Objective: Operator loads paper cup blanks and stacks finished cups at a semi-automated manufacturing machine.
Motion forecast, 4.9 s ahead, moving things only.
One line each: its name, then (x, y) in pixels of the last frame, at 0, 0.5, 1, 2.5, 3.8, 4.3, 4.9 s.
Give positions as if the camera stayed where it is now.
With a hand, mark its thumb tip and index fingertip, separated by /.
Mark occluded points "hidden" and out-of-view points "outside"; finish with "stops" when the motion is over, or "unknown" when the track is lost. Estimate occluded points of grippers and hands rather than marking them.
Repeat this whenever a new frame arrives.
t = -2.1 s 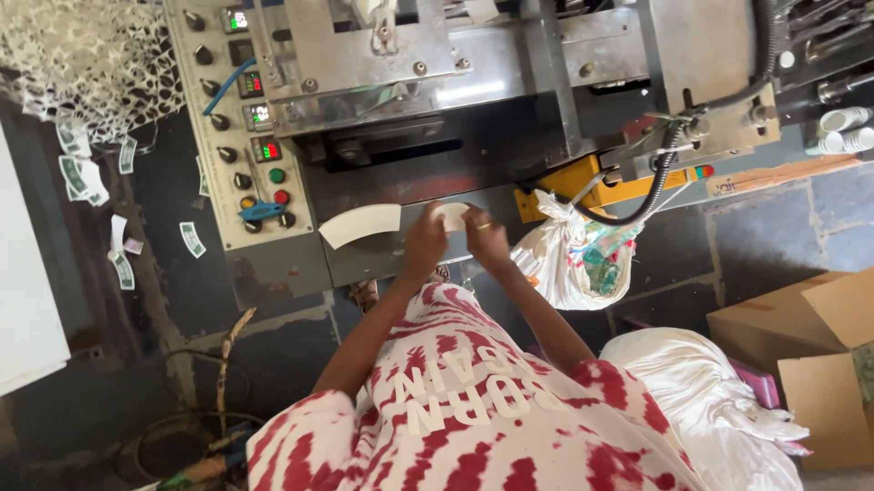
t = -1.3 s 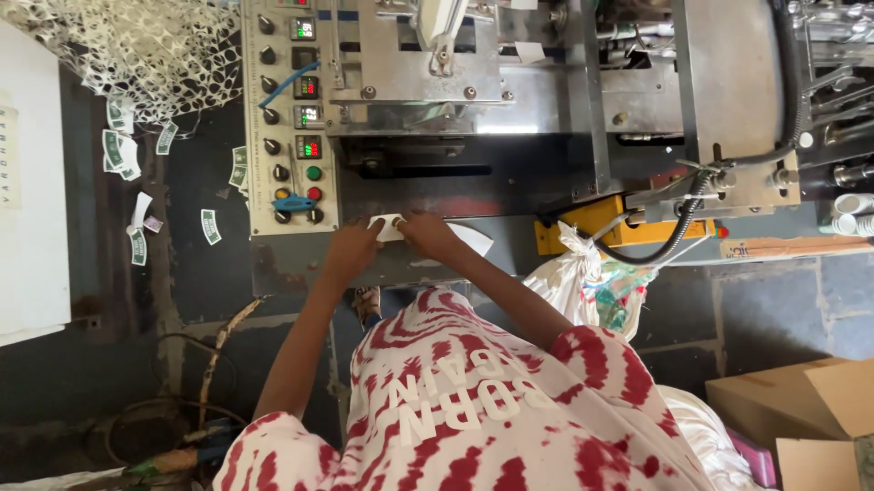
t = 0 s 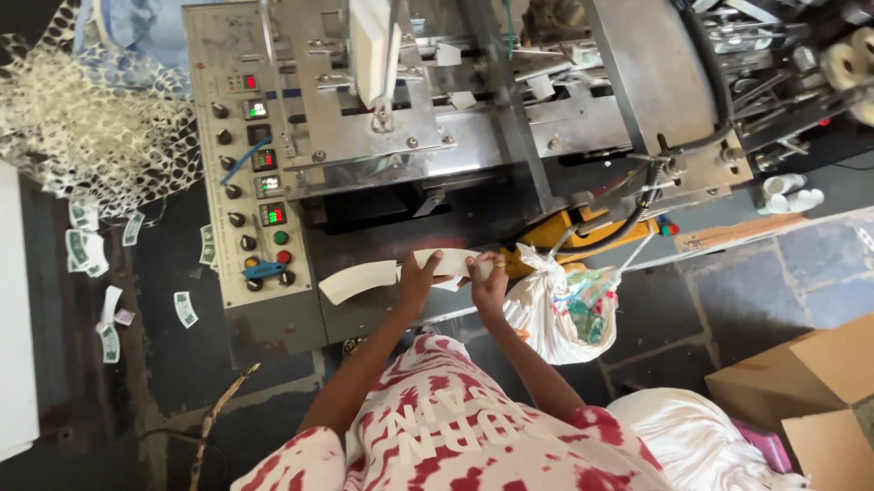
left hand: (440, 263)/(429, 250) (428, 277)/(428, 254) (425, 284)/(432, 257) (410, 267)/(398, 251) (373, 289)/(370, 264) (393, 325)/(387, 305) (429, 252)/(419, 236)
right hand: (466, 264)/(473, 260) (448, 287)/(447, 259) (456, 280)/(445, 256) (433, 265)/(433, 254) (400, 276)/(388, 263) (421, 318)/(413, 299) (454, 245)/(464, 240)

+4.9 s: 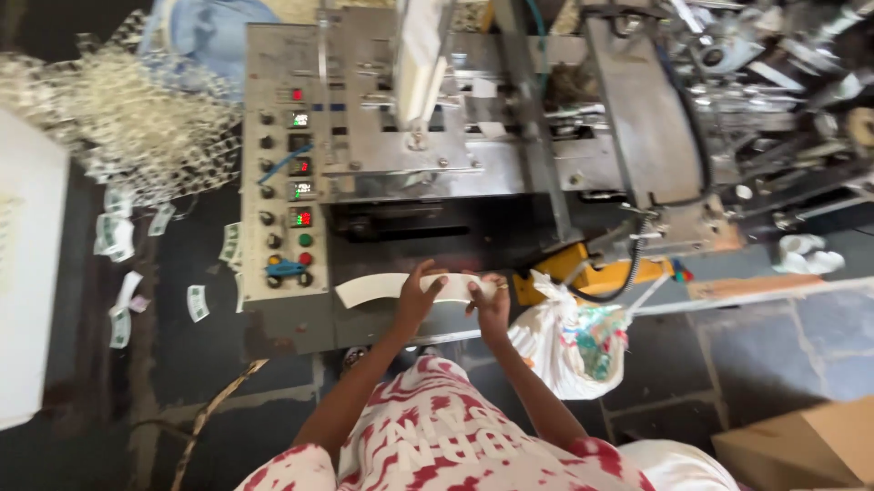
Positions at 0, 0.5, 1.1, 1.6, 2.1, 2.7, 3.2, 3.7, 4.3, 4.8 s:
thick stack of white paper cup blanks: (456, 288) (465, 298) (465, 298) (465, 298) (454, 301) (455, 306) (466, 305) (466, 305) (466, 305) (467, 295)
left hand: (445, 288)/(437, 272) (397, 285)/(397, 275) (380, 336)/(378, 310) (392, 357)/(391, 340) (440, 303)/(434, 283) (435, 312)/(450, 284) (408, 312)/(400, 287) (367, 313)/(360, 294) (393, 359)/(390, 339) (452, 303)/(443, 273)
right hand: (469, 284)/(480, 280) (417, 291)/(416, 279) (410, 329)/(401, 309) (419, 357)/(417, 342) (464, 301)/(475, 294) (468, 319)/(466, 288) (425, 319)/(418, 295) (389, 307)/(380, 294) (413, 355)/(413, 339) (477, 293)/(488, 286)

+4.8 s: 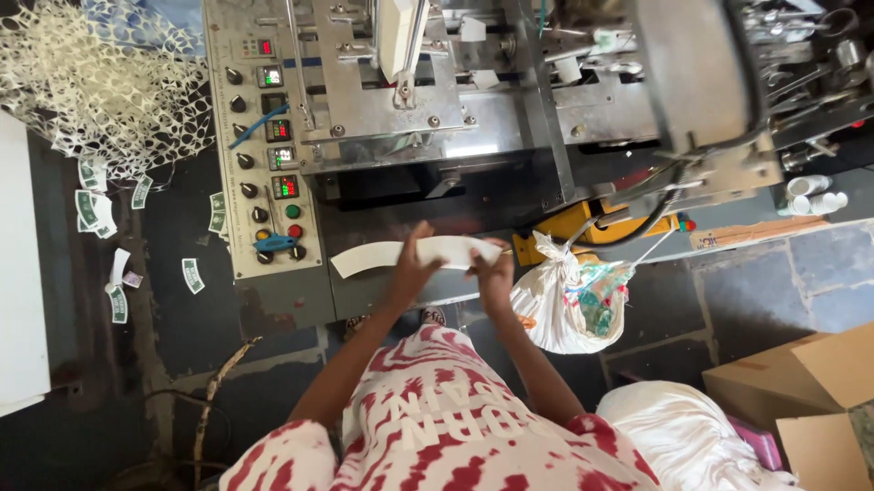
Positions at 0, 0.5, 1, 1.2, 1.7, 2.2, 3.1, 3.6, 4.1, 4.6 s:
thick stack of white paper cup blanks: (457, 252) (452, 255) (458, 256) (458, 256) (458, 256) (459, 246) (467, 243) (457, 257) (474, 292) (467, 273)
left hand: (441, 261)/(429, 231) (405, 250)/(390, 228) (364, 276)/(360, 256) (389, 311)/(384, 285) (395, 317)/(395, 303) (448, 249)/(442, 233) (452, 234)/(447, 220) (446, 275)/(447, 239) (453, 283)/(466, 267) (444, 296)/(452, 248)
right hand: (467, 249)/(479, 242) (447, 254)/(449, 244) (391, 268)/(379, 257) (413, 305)/(402, 283) (419, 315)/(414, 301) (474, 241)/(483, 234) (488, 238)/(496, 237) (469, 276)/(468, 247) (477, 299)/(492, 291) (475, 290)/(490, 257)

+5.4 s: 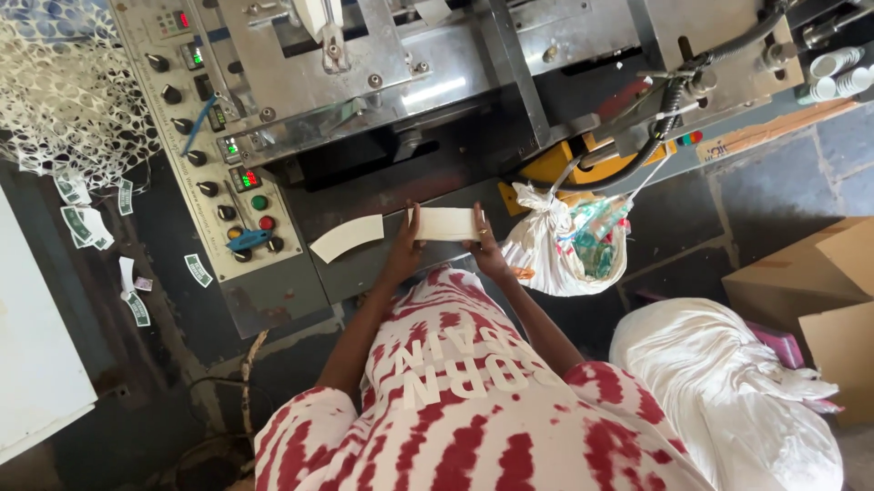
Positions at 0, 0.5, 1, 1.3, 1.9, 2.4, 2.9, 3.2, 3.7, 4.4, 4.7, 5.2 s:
thick stack of white paper cup blanks: (445, 224) (442, 227) (442, 218) (444, 220) (446, 233) (432, 233) (425, 228) (389, 246) (421, 249) (445, 228) (440, 237) (448, 229)
left hand: (422, 243)/(417, 204) (429, 242)/(421, 208) (442, 239)/(425, 205) (435, 241)/(431, 208) (426, 253)/(429, 222) (428, 258)/(416, 221) (419, 245)/(399, 207) (370, 184)/(418, 197) (433, 224)/(417, 198) (442, 252)/(447, 212) (431, 255)/(423, 220) (433, 257)/(430, 218)
right hand: (461, 241)/(476, 206) (451, 245)/(457, 201) (455, 240)/(476, 193) (450, 245)/(448, 204) (450, 251)/(467, 213) (443, 257)/(454, 206) (427, 258)/(448, 227) (398, 298)/(406, 251) (426, 246)/(436, 233) (443, 248)/(450, 215) (443, 254)/(449, 215) (451, 251)/(465, 216)

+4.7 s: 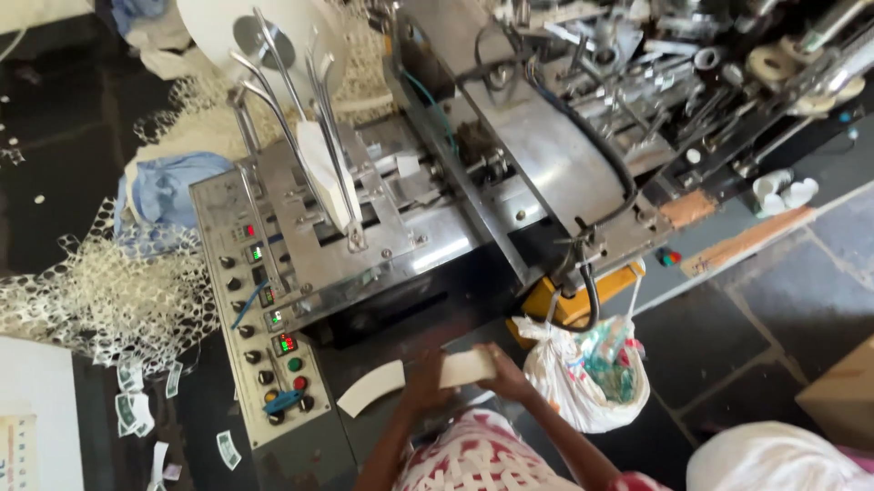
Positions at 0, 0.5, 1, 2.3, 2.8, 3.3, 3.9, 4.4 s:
thick stack of white paper cup blanks: (466, 367) (472, 361) (388, 269) (324, 129) stops
stack of curved white paper cup blanks: (371, 386) (371, 386) (371, 386) (371, 386) (371, 386) (369, 379) (354, 365) (354, 365)
left hand: (459, 385)/(449, 350) (460, 388)/(455, 349) (377, 305)/(351, 258) (317, 184)/(314, 191) (365, 321)/(368, 316) (356, 394)/(348, 384) (389, 399)/(382, 377) (396, 418)/(388, 392)
right hand: (470, 383)/(472, 344) (478, 382)/(487, 346) (482, 374)/(488, 359) (477, 368)/(481, 355) (434, 369)/(438, 350) (389, 375)/(383, 354) (418, 382)/(400, 364) (420, 402)/(417, 389)

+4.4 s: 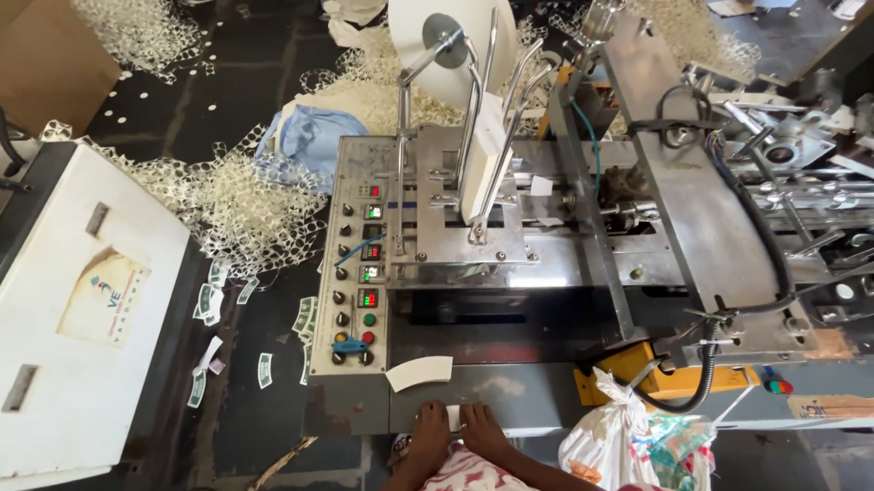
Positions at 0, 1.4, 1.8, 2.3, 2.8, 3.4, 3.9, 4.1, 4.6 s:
thin bunch of white paper cup blanks: (453, 416) (504, 395) (504, 395) (504, 395) (486, 392) (502, 382) stops
thin bunch of white paper cup blanks: hidden hidden hidden hidden hidden hidden (434, 394) (442, 411) (443, 406)
left hand: (440, 438)/(440, 408) (416, 395)/(411, 376) (413, 391)/(407, 367) (429, 439)/(430, 422) (468, 399)/(467, 380) (415, 393)/(413, 373) (426, 409)/(424, 382) (431, 430)/(432, 400) (429, 426)/(433, 397)
right hand: (467, 431)/(467, 416) (433, 392)/(424, 377) (433, 381)/(429, 366) (451, 445)/(450, 424) (492, 387)/(497, 381) (441, 388)/(437, 367) (453, 400)/(441, 379) (459, 427)/(453, 397) (458, 424)/(455, 396)

